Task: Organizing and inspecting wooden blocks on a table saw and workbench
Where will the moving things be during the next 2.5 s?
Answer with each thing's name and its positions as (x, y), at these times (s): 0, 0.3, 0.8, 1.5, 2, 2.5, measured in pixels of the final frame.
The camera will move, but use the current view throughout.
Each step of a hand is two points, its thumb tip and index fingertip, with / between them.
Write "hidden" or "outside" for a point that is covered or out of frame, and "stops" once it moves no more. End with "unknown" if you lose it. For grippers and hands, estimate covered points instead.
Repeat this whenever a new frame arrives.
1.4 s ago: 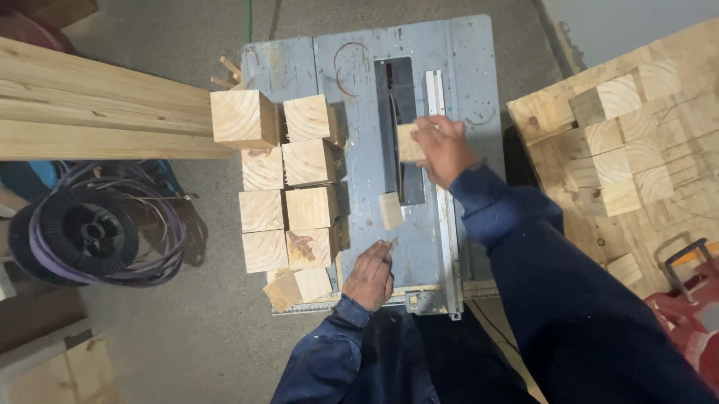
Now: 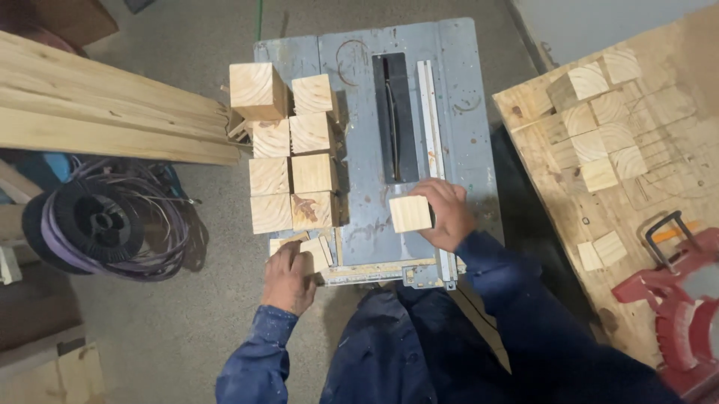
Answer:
wooden block: (410, 213) (414, 197) (411, 188) (409, 177) (408, 169) (408, 161)
left hand: (314, 282)/(305, 257) (363, 269)/(358, 243) (387, 237)/(381, 228) stops
right hand: (416, 229)/(413, 196) (422, 219)/(416, 179) (415, 202)/(414, 181) (413, 193)/(413, 170) (413, 184)/(412, 162) (427, 178)/(411, 154)

